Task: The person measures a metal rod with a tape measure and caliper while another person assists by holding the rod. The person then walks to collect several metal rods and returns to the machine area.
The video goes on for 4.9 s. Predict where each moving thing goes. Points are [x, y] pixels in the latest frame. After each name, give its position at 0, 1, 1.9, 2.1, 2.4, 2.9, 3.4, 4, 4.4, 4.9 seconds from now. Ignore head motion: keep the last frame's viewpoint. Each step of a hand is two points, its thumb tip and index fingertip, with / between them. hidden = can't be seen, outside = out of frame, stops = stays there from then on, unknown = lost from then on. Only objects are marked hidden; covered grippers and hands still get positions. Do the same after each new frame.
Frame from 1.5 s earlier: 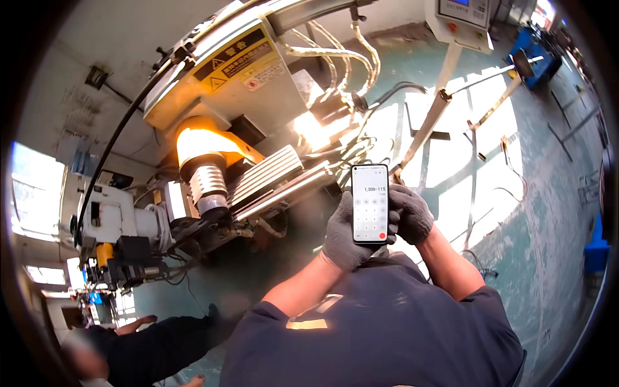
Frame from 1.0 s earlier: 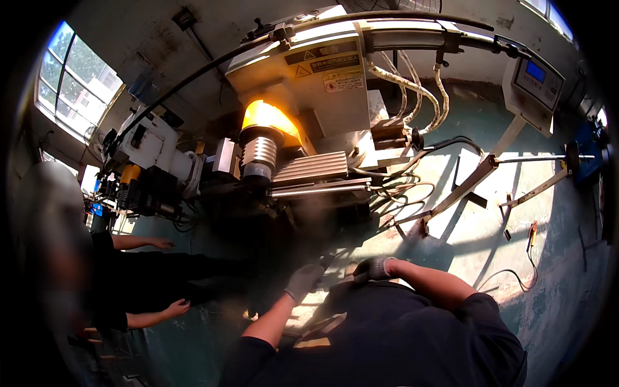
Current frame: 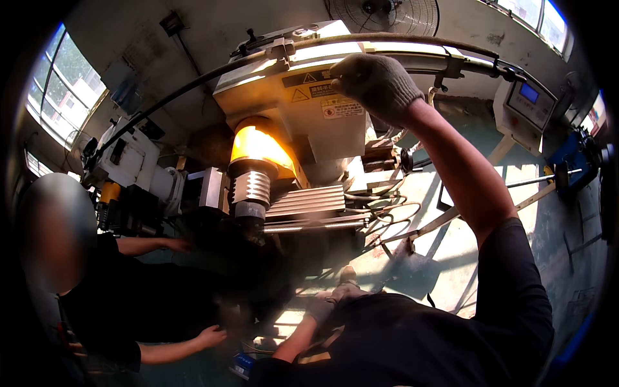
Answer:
green tape measure: hidden hidden hidden hidden hidden [390, 286] [379, 278] [360, 265] [311, 198] hidden
left hand: [337, 301]/[332, 296] [378, 234]/[369, 222] [478, 253]/[465, 239] [461, 252]/[452, 241] [433, 253]/[425, 242] [389, 264]/[385, 257] [414, 270]/[402, 263] [370, 251]/[368, 248] [317, 193]/[315, 191] [322, 193]/[317, 185]
right hand: [337, 87]/[337, 77] [432, 245]/[429, 234] [469, 275]/[464, 253] [452, 276]/[445, 255] [424, 277]/[416, 257] [391, 276]/[387, 271] [403, 276]/[402, 274] [427, 204]/[420, 191] [346, 28]/[349, 33] [300, 43]/[309, 40]

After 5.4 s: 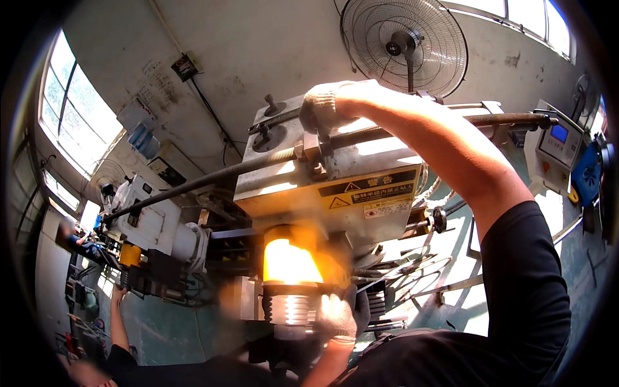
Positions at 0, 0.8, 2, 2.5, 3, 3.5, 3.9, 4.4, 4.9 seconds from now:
green tape measure: hidden [347, 301] [343, 300] [484, 320] [559, 286] [580, 246] [591, 233] [587, 239] [588, 238]
metal hex key: hidden hidden [427, 9] [559, 267] [597, 247] [590, 208] [586, 213] [581, 219] [582, 218]
left hand: [355, 295]/[352, 291] [349, 295]/[351, 292] [350, 292]/[348, 288] [487, 300]/[491, 300] [562, 270]/[562, 277] [582, 233]/[575, 237] [593, 230]/[586, 228] [588, 237]/[585, 232] [588, 235]/[586, 231]
right hand: [323, 123]/[315, 134] [375, 92]/[387, 90] [437, 35]/[433, 36] [559, 281]/[556, 276] [597, 252]/[596, 247] [593, 206]/[590, 209] [581, 209]/[579, 212] [571, 219]/[569, 220] [572, 216]/[570, 215]

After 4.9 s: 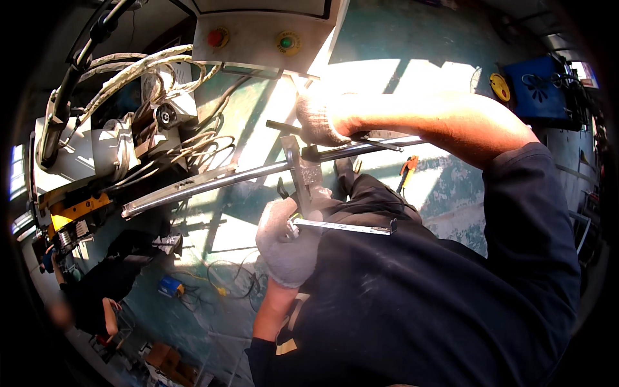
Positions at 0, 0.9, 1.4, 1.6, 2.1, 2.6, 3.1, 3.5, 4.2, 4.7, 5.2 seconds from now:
green tape measure: [292, 226] [294, 223] [296, 227] [294, 226] [289, 217] [285, 215] [276, 217] [275, 218] [284, 221] [275, 202] [258, 173]
metal hex key: [379, 144] [396, 156] [334, 144] [310, 140] [308, 144] [304, 143] [299, 145] [299, 145] hidden hidden [303, 123]
metal stop plate with clamp block: [299, 174] [299, 170] [298, 170] [298, 169] [297, 168] [295, 167] [287, 169] [285, 170] [294, 177] [290, 170] [288, 177]
left hand: [313, 215]/[303, 201] [316, 214]/[302, 206] [314, 219]/[297, 218] [312, 216]/[298, 213] [303, 212]/[299, 197] [300, 208]/[298, 191] [294, 207]/[289, 195] [292, 210]/[286, 198] [299, 217]/[293, 201] [292, 189]/[287, 176] [287, 158]/[281, 146]
right hand: [312, 134]/[320, 126] [353, 149]/[341, 148] [343, 132]/[333, 132] [327, 130]/[320, 131] [313, 146]/[305, 145] [308, 147]/[306, 147] [300, 149]/[300, 150] [299, 148]/[303, 149] [318, 142]/[320, 139] [308, 139]/[316, 137] [320, 124]/[321, 122]

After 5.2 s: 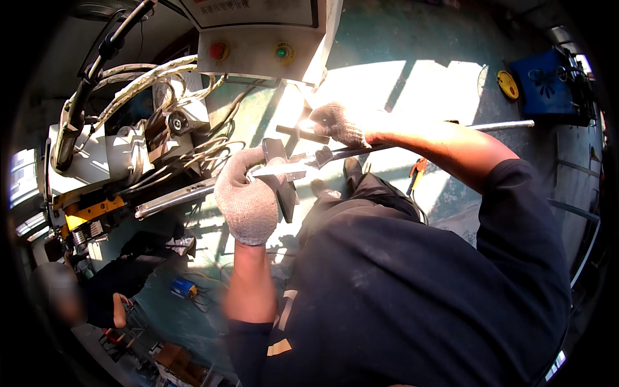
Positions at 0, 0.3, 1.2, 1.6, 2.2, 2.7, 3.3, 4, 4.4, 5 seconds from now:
green tape measure: [253, 175] [252, 176] [253, 170] [254, 169] [253, 178] [188, 238] [177, 273] [125, 255] [105, 255] [94, 260]
metal hex key: [300, 129] [289, 137] [296, 154] [296, 154] [297, 153] hidden hidden hidden hidden hidden
metal stop plate with clamp block: [280, 179] [281, 175] [281, 152] [280, 152] [277, 163] [281, 177] stops
left hand: [279, 162]/[274, 151] [277, 162]/[271, 152] [276, 162]/[272, 148] [279, 159]/[275, 144] [282, 164]/[278, 154] [173, 220]/[180, 221] [174, 261]/[179, 257] [123, 253]/[127, 253] [122, 248]/[117, 243] [108, 242]/[105, 240]
right hand: [315, 129]/[318, 127] [298, 135]/[297, 132] [302, 150]/[298, 151] [301, 150]/[300, 153] [312, 147]/[321, 146] [331, 114]/[329, 102] [156, 268]/[159, 259] [116, 224]/[122, 220] [106, 224]/[114, 222] [102, 244]/[106, 240]

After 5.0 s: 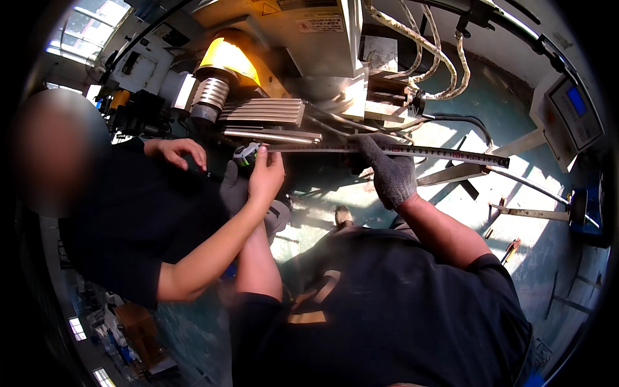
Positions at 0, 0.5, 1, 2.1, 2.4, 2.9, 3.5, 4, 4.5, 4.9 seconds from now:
green tape measure: [248, 155] [265, 176] [415, 237] [593, 178] [593, 178] [581, 173] [573, 185] stops
left hand: [260, 152]/[261, 145] [357, 180]/[372, 169] [428, 187]/[437, 187] [563, 209]/[560, 213] [562, 216]/[561, 209] [560, 214]/[557, 216] [561, 206]/[557, 213] [559, 208]/[559, 212] [563, 206]/[556, 212] [564, 205]/[556, 213]
right hand: [362, 145]/[355, 145] [398, 169]/[393, 165] [502, 174]/[493, 175] [573, 194]/[570, 190] [567, 196]/[564, 197] [564, 196]/[561, 199] stops

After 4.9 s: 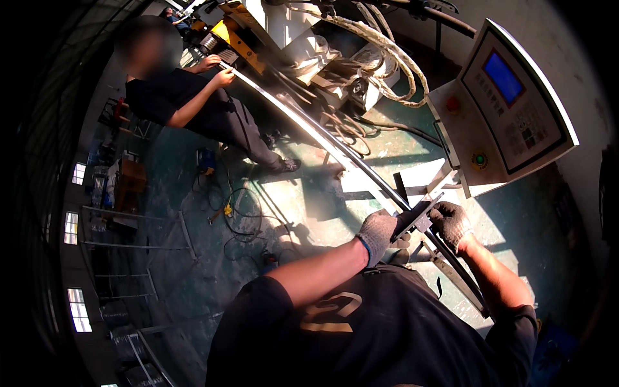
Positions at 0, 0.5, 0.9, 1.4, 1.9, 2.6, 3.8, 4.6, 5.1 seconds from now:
green tape measure: [224, 70] [224, 70] [223, 70] [220, 70] [217, 70] [211, 70] [209, 71] [209, 71] [270, 68]
left hand: [410, 211]/[400, 221] [410, 210]/[402, 222] [411, 212]/[404, 220] [410, 214]/[406, 222] [412, 214]/[402, 219] [411, 213]/[410, 218] [410, 210]/[409, 217] [411, 210]/[409, 217] [398, 236]/[402, 236]

